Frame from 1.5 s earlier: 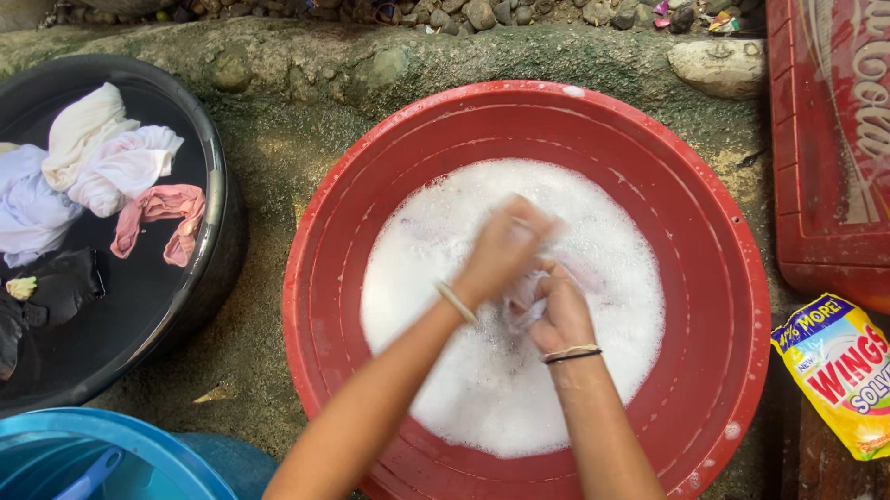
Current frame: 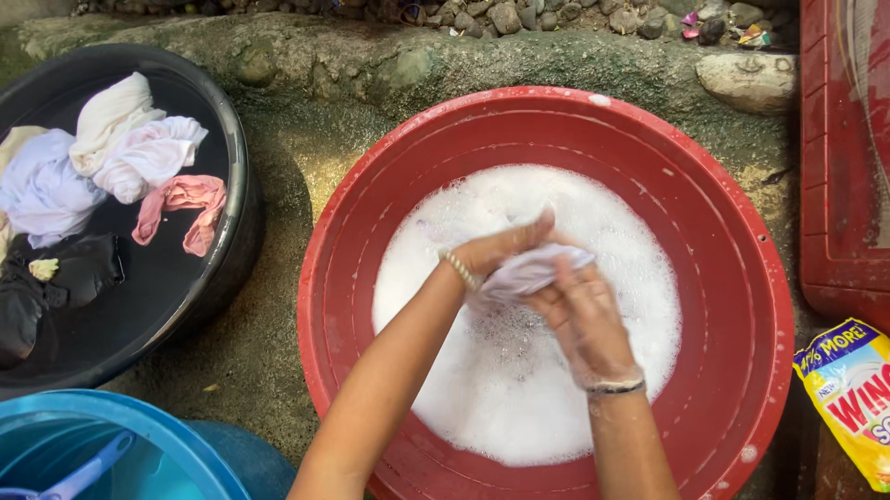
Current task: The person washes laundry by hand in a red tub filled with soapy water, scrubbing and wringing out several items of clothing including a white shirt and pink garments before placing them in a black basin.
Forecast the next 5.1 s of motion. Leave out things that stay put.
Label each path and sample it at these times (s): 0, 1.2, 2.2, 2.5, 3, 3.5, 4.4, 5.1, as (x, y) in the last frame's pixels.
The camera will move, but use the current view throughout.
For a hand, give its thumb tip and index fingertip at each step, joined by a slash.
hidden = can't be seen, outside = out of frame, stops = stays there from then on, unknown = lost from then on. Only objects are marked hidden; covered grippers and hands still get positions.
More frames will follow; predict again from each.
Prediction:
small white cloth: (533, 269) (530, 294) (518, 256) (535, 291) (526, 307) (530, 286) (546, 286) (554, 301)
left hand: (545, 211)/(566, 258) (510, 231)/(500, 245) (492, 195)/(518, 228) (562, 257)/(560, 269) (536, 248)/(516, 269) (550, 228)/(505, 270) (530, 221)/(519, 265) (579, 259)/(567, 279)
right hand: (564, 265)/(539, 263) (552, 271)/(535, 267) (557, 275)/(540, 267) (566, 280)/(545, 273) (525, 292)/(519, 302) (557, 294)/(540, 286) (584, 274)/(570, 272) (557, 284)/(543, 280)

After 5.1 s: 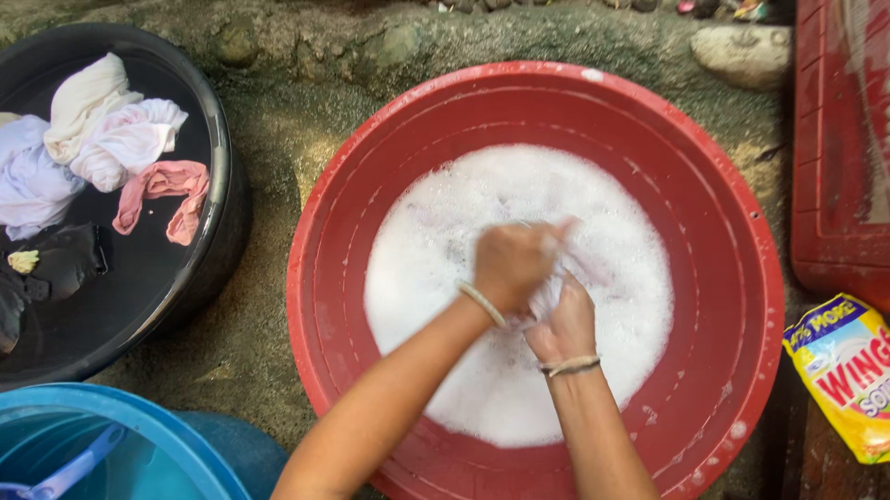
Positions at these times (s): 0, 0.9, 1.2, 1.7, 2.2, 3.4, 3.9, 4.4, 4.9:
small white cloth: (548, 289) (494, 279) (502, 270) (493, 277) (543, 230) (517, 257) (518, 232) (512, 209) (547, 195)
left hand: (574, 247)/(562, 266) (518, 208)/(481, 240) (533, 216)/(516, 235) (517, 164)/(547, 218) (483, 179)/(499, 187) (472, 278)/(479, 263) (509, 198)/(503, 207) (540, 211)/(529, 144) (583, 181)/(570, 213)
right hand: (552, 272)/(537, 268) (515, 285)/(503, 287) (527, 276)/(517, 286) (495, 300)/(483, 300) (627, 233)/(571, 222) (551, 257)/(539, 264) (528, 248)/(521, 237) (509, 255)/(519, 223) (510, 235)/(515, 244)

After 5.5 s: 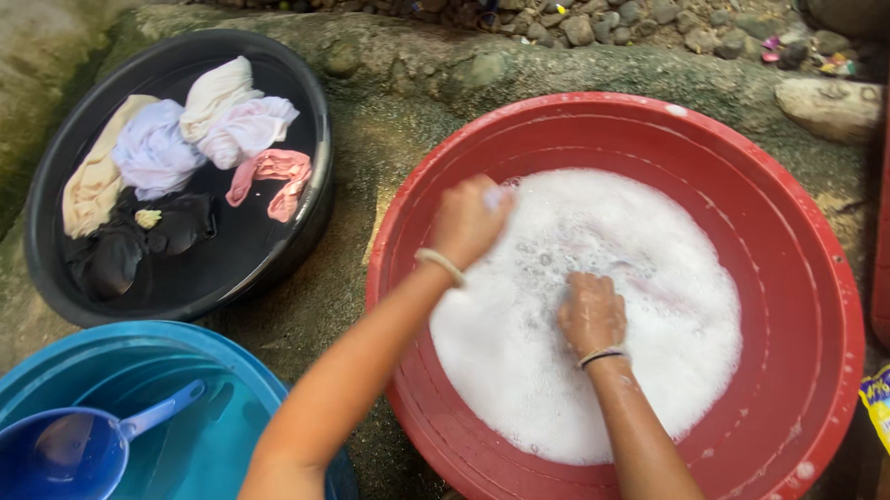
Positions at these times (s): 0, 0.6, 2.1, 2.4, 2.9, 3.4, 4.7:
small white cloth: (495, 199) (235, 178) stops
pale pink garment: hidden hidden (567, 289) (593, 314) (556, 269) (561, 302) (559, 317)
left hand: (512, 192)/(493, 202) (509, 230)/(504, 192) (564, 247)/(554, 276) (599, 261)/(590, 279) (526, 246)/(515, 244) (548, 305)/(553, 294) (641, 295)/(619, 317)
right hand: (572, 304)/(571, 283) (546, 330)/(556, 297) (581, 289)/(574, 271) (600, 285)/(583, 275) (618, 287)/(621, 275) (567, 306)/(569, 303) (608, 279)/(594, 292)

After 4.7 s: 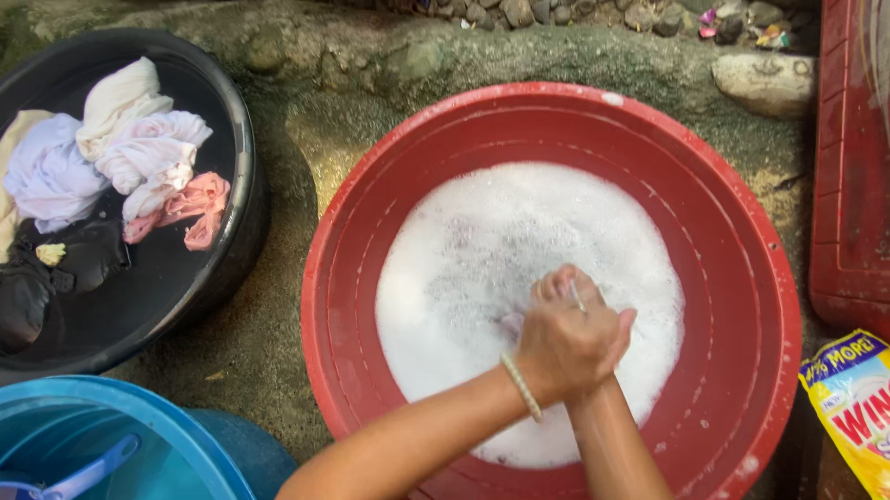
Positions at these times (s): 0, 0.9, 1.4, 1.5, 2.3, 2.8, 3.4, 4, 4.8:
pale pink garment: (526, 317) (557, 284) (541, 312) (611, 302) (667, 300) (646, 285) (504, 248) (521, 295) (536, 302)
white ridged soap bar: hidden hidden hidden hidden hidden hidden (557, 233) (498, 254) (601, 265)
left hand: (606, 292)/(586, 313) (539, 195)/(497, 231) (517, 216)/(505, 226) (485, 219)/(461, 204) (545, 258)/(555, 233) (496, 243)/(504, 213) (569, 246)/(557, 237) (511, 257)/(511, 246) (602, 269)/(584, 215)
right hand: (575, 273)/(561, 287) (588, 278)/(599, 271) (581, 275)/(589, 290) (687, 272)/(692, 271) (703, 288)/(694, 266) (689, 265)/(649, 254) (563, 285)/(533, 261) (562, 297)/(524, 278) (611, 254)/(570, 220)

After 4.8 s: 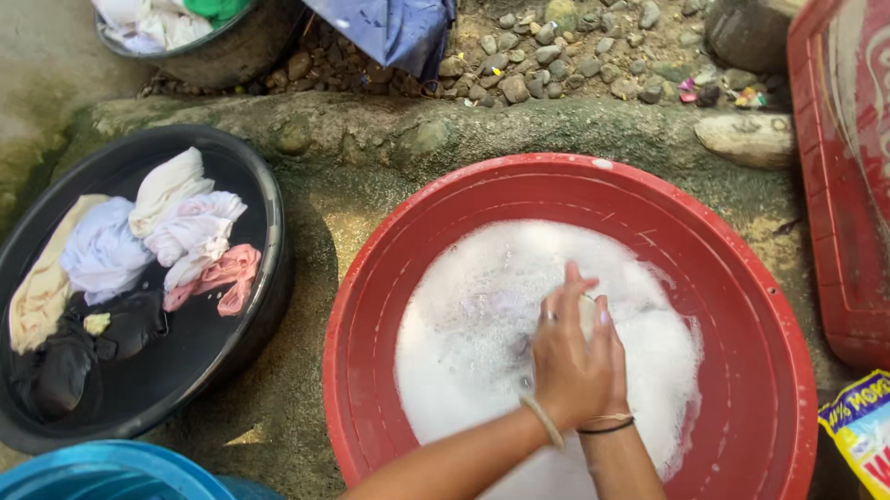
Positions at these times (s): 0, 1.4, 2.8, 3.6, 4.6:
pale pink garment: (535, 347) (573, 301) (513, 389) (506, 322) (537, 344)
white ridged soap bar: (587, 314) (456, 175) stops
left hand: (594, 313)/(572, 264) (556, 328)/(552, 292) (542, 283)/(544, 310) (514, 268)/(510, 275) (563, 319)/(540, 328)
right hand: (600, 299)/(560, 269) (588, 303)/(575, 276) (525, 359)/(504, 356) (543, 345)/(546, 314) (559, 326)/(544, 328)

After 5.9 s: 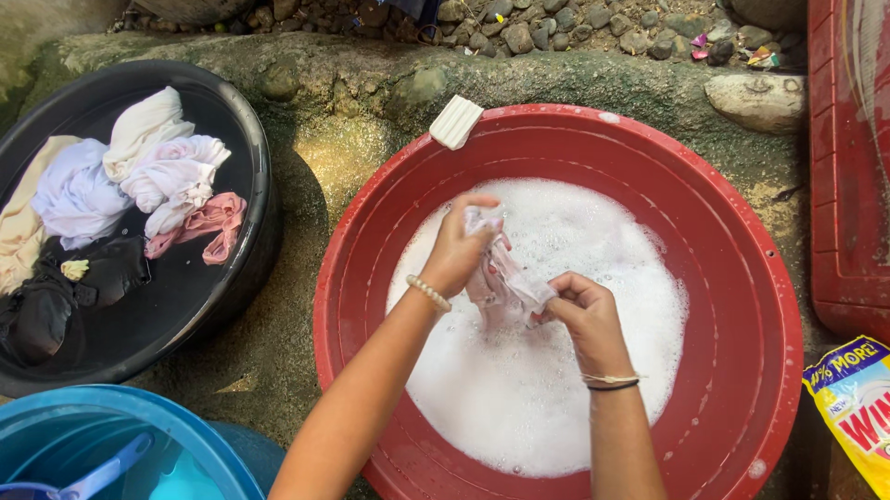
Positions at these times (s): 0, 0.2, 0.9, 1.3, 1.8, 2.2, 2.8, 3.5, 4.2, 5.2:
pale pink garment: (501, 278) (535, 293) (536, 298) (528, 288) (525, 279) (515, 303) (522, 322) (528, 308) (535, 298) (539, 285)
left hand: (499, 221)/(494, 217) (562, 245)/(539, 276) (538, 233)/(502, 265) (544, 242)/(523, 285) (531, 242)/(503, 274) (551, 253)/(522, 286) (571, 249)/(546, 274) (569, 254)/(529, 285) (591, 277)/(571, 281) (506, 205)/(478, 236)
right hand: (549, 302)/(544, 295) (550, 292)/(549, 284) (574, 290)/(577, 307) (526, 304)/(520, 281) (568, 285)/(570, 263) (528, 284)/(522, 290) (546, 283)/(531, 276) (521, 296)/(518, 281) (553, 272)/(541, 268) (583, 282)/(596, 272)

